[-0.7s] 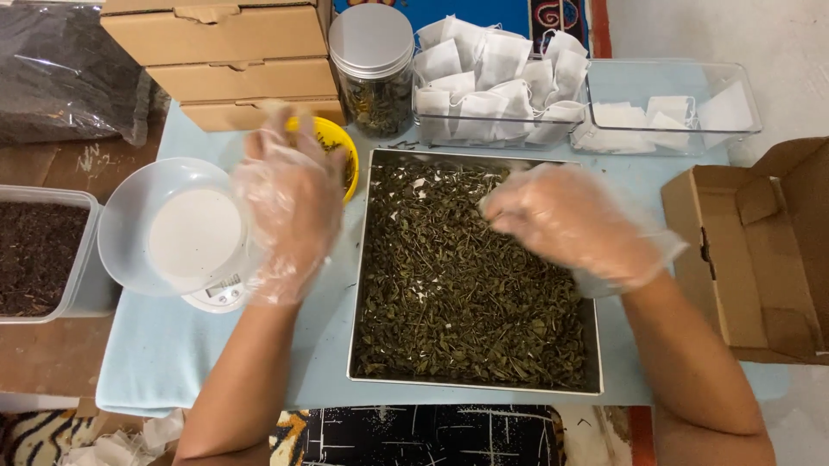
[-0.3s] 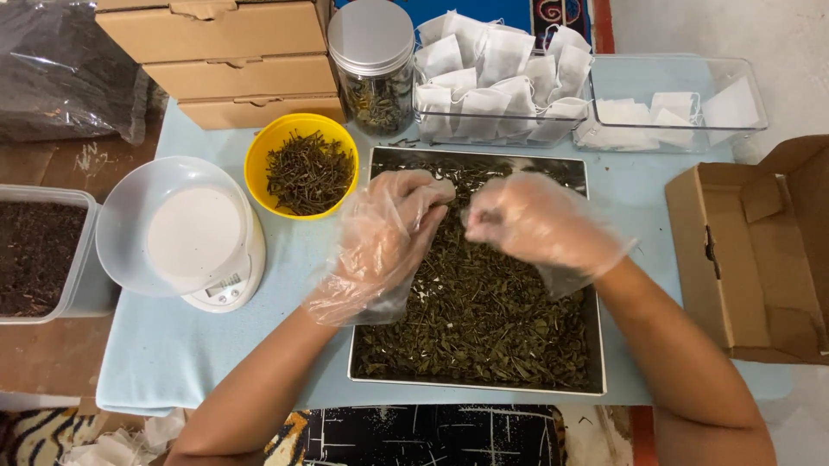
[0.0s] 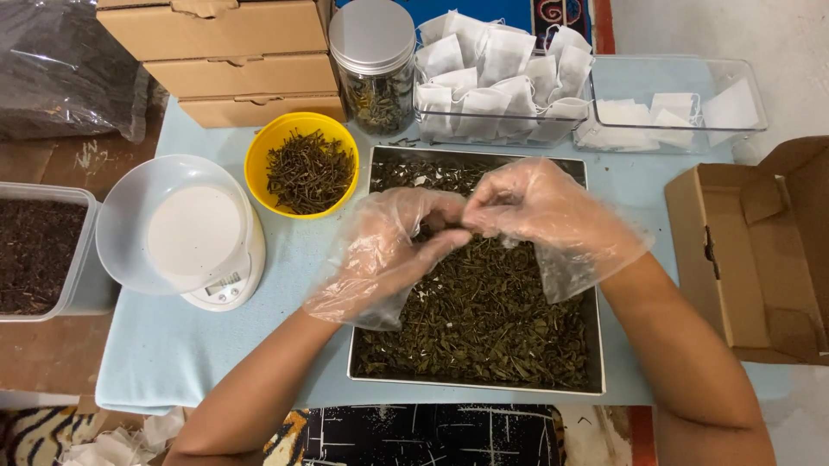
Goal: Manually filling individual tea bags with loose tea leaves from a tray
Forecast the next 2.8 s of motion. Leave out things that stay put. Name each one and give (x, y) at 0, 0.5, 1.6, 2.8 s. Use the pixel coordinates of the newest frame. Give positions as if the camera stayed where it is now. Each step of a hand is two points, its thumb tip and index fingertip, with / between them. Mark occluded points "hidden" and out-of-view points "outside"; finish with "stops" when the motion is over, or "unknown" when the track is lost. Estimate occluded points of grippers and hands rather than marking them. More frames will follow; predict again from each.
left hand: (456, 224)/(464, 216) (343, 161)/(350, 165) (432, 199)/(431, 185) (442, 235)/(446, 235)
right hand: (473, 224)/(469, 224) (454, 234)/(445, 237) (451, 289)/(440, 294) (448, 246)/(463, 239)

